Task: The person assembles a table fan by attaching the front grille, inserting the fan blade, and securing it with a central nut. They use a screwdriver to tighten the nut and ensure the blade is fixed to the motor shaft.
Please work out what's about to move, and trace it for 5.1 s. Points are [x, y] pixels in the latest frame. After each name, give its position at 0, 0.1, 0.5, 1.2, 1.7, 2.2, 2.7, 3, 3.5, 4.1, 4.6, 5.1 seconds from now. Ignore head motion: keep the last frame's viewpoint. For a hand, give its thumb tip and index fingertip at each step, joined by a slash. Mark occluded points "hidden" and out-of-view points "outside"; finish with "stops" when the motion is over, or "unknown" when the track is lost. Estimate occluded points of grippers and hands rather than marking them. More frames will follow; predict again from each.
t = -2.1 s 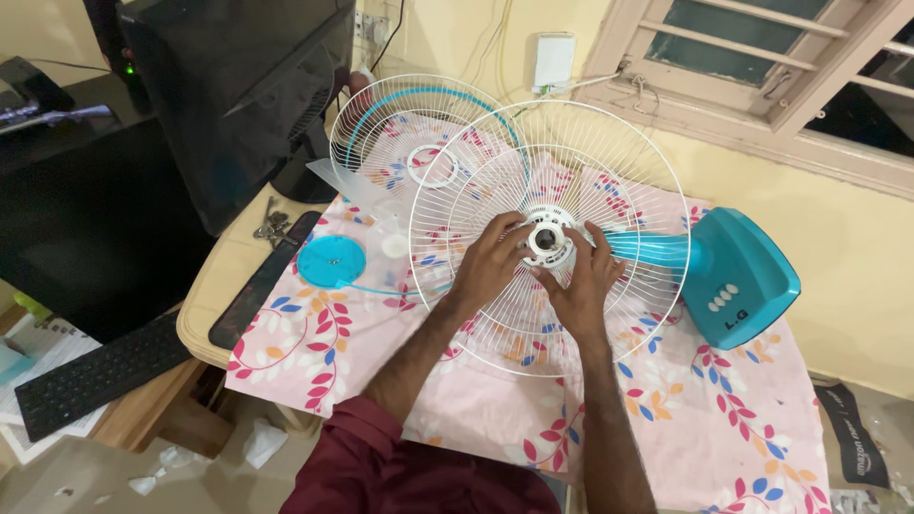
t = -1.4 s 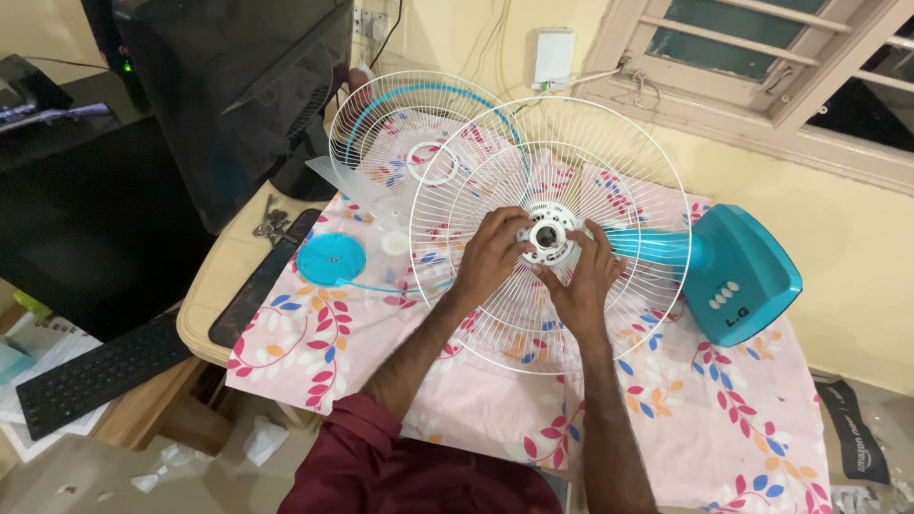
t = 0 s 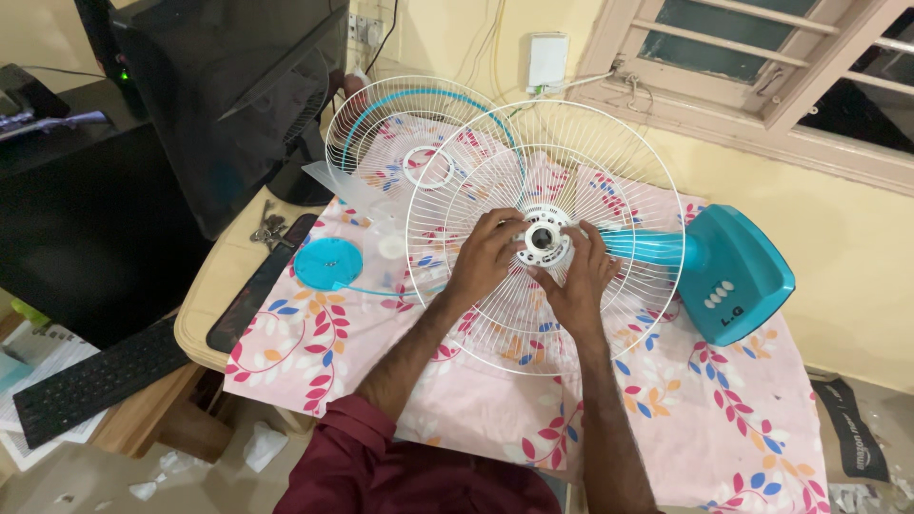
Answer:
left hand: [520, 247]/[526, 224] [520, 248]/[528, 224] [534, 260]/[530, 221] [526, 261]/[518, 253] [518, 244]/[531, 217] [529, 256]/[534, 217] [520, 248]/[537, 215] [523, 248]/[532, 217] [508, 250]/[530, 218] [510, 245]/[532, 220] [505, 249]/[530, 217] [519, 256]/[533, 216]
right hand: [527, 270]/[563, 229] [527, 272]/[560, 226] [528, 272]/[556, 229] [525, 271]/[550, 224] [525, 271]/[554, 229] [536, 271]/[554, 222] [544, 257]/[555, 224] [543, 258]/[556, 209] [523, 248]/[556, 226] [529, 254]/[564, 206] [517, 254]/[558, 214] [525, 253]/[569, 212]

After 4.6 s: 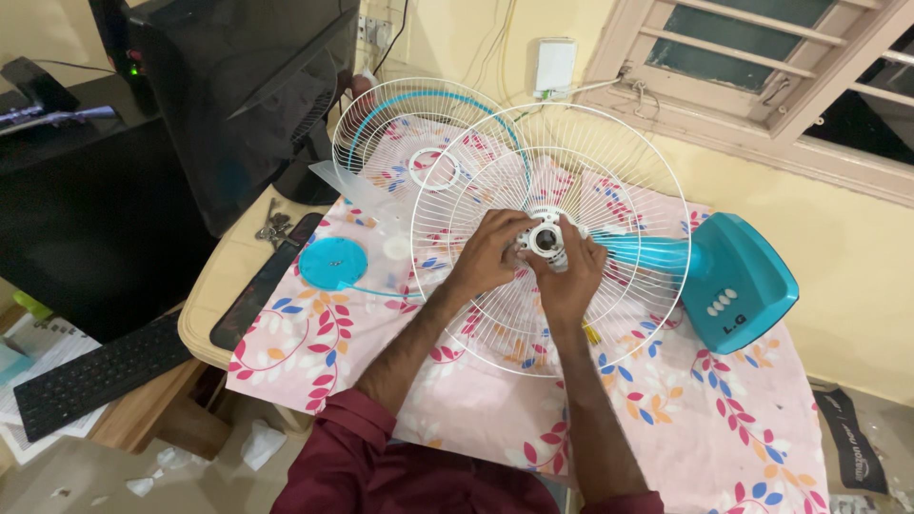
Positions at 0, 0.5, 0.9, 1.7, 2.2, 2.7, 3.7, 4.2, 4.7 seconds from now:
left hand: [510, 251]/[536, 220] [525, 258]/[539, 219] [529, 259]/[540, 221] [515, 246]/[534, 217] [518, 233]/[529, 216] [523, 249]/[530, 222] [534, 255]/[542, 214] [539, 238]/[539, 215] [533, 231]/[539, 213]
right hand: [523, 256]/[565, 217] [531, 256]/[576, 215] [548, 260]/[570, 211] [543, 263]/[563, 213] [538, 257]/[554, 220] [542, 256]/[566, 205] [545, 252]/[563, 211] [545, 258]/[567, 213] [558, 257]/[584, 217]

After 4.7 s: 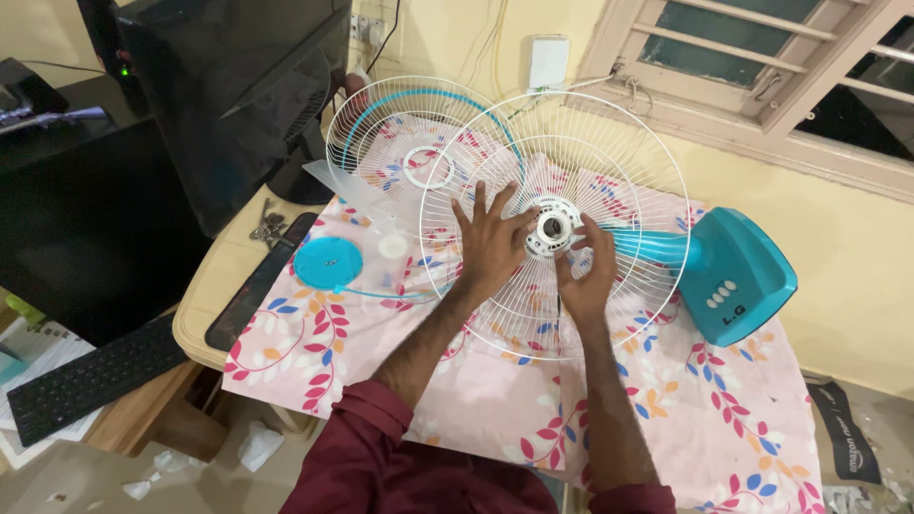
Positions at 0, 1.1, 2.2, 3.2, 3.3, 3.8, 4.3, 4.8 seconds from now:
left hand: [530, 230]/[537, 212] [542, 252]/[537, 214] [537, 240]/[537, 211] [528, 237]/[536, 210] [524, 234]/[537, 209] [544, 247]/[535, 215] [524, 231]/[536, 210] [538, 242]/[537, 211]
right hand: [556, 256]/[582, 215] [545, 258]/[563, 210] [543, 259]/[568, 216] [541, 259]/[571, 219] [541, 257]/[572, 223] [542, 262]/[559, 214] [539, 259]/[574, 223] [540, 259]/[565, 216]

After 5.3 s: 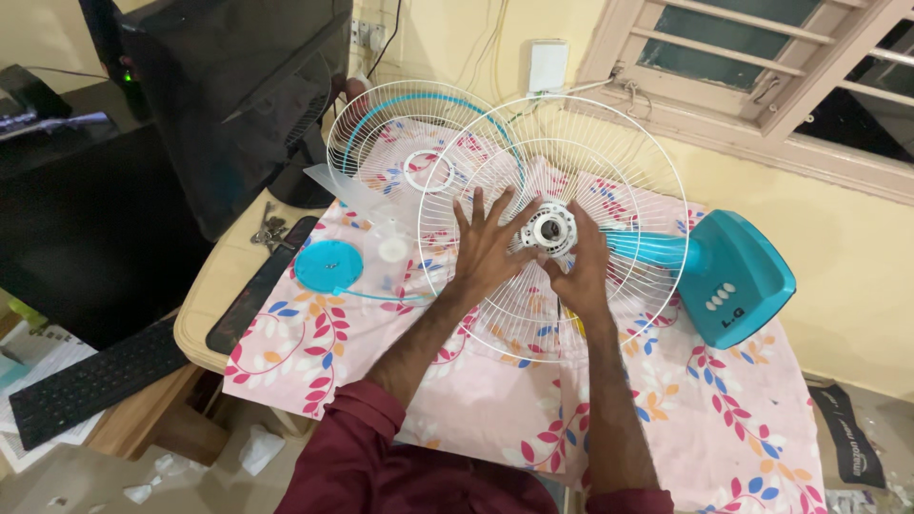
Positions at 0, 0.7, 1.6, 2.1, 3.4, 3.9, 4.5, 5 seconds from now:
left hand: [540, 251]/[537, 204] [525, 232]/[527, 207] [539, 249]/[530, 200] [534, 231]/[535, 203] [524, 235]/[539, 216] [542, 251]/[541, 216] [530, 236]/[537, 209] [541, 248]/[540, 216]
right hand: [537, 259]/[574, 203] [533, 262]/[564, 210] [536, 259]/[573, 207] [537, 261]/[571, 220] [537, 259]/[568, 219] [537, 261]/[557, 213] [536, 261]/[569, 227] [558, 250]/[557, 212]

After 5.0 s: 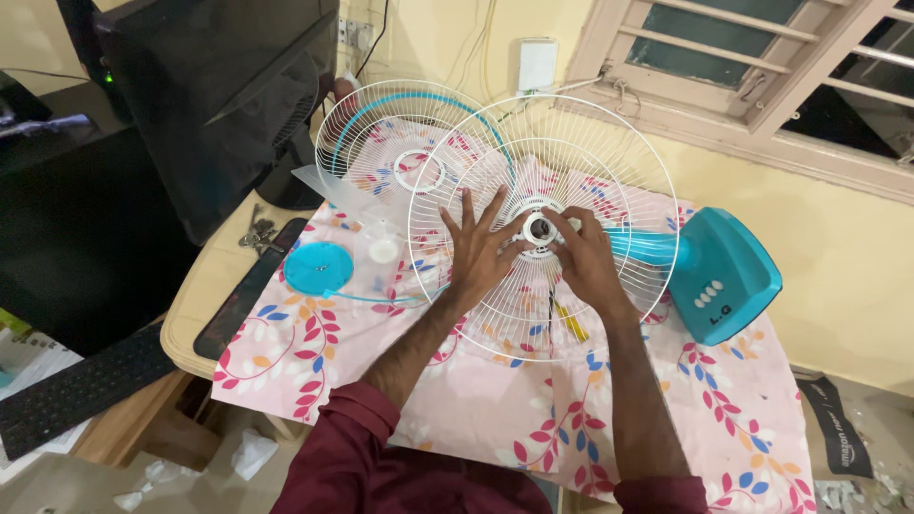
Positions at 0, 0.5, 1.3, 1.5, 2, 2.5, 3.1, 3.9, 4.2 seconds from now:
left hand: [531, 248]/[530, 216] [521, 233]/[530, 209] [531, 244]/[531, 198] [536, 252]/[535, 216] [530, 237]/[534, 214] [539, 253]/[528, 216] [523, 242]/[529, 209] [513, 229]/[528, 211] [532, 239]/[534, 208]
right hand: [548, 249]/[546, 211] [537, 248]/[561, 218] [536, 249]/[561, 212] [546, 247]/[558, 209] [546, 245]/[562, 216] [551, 245]/[553, 194] [548, 246]/[560, 194] [531, 243]/[555, 212] [541, 247]/[571, 197]

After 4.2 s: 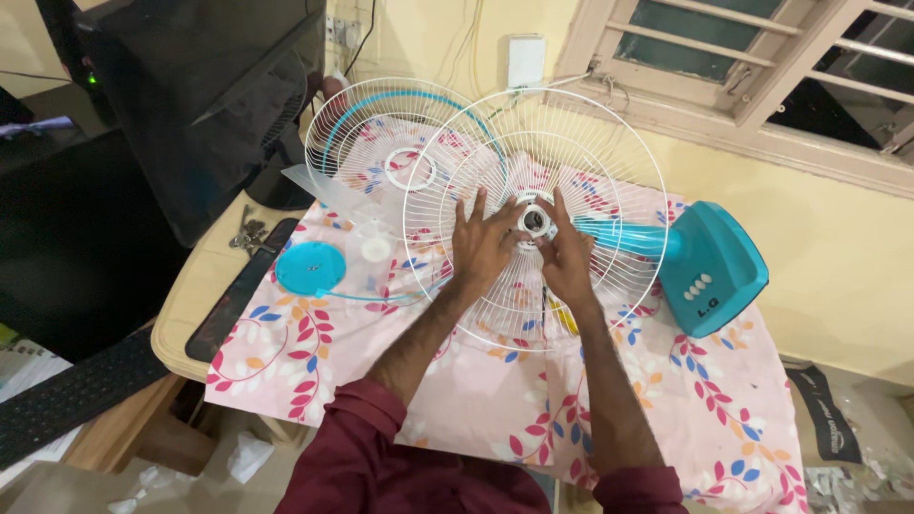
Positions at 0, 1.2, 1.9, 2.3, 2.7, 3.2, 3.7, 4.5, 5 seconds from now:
left hand: [523, 234]/[524, 202] [514, 253]/[508, 196] [519, 253]/[508, 196] [518, 252]/[507, 196] [513, 251]/[515, 204] [526, 241]/[512, 208] [523, 234]/[522, 203] [522, 230]/[524, 201] [521, 226]/[520, 199]
right hand: [532, 241]/[560, 190] [509, 234]/[558, 184] [533, 241]/[547, 179] [520, 237]/[564, 184] [510, 232]/[548, 194] [542, 234]/[531, 195] [546, 233]/[538, 199] [543, 235]/[542, 194] [551, 240]/[535, 184]

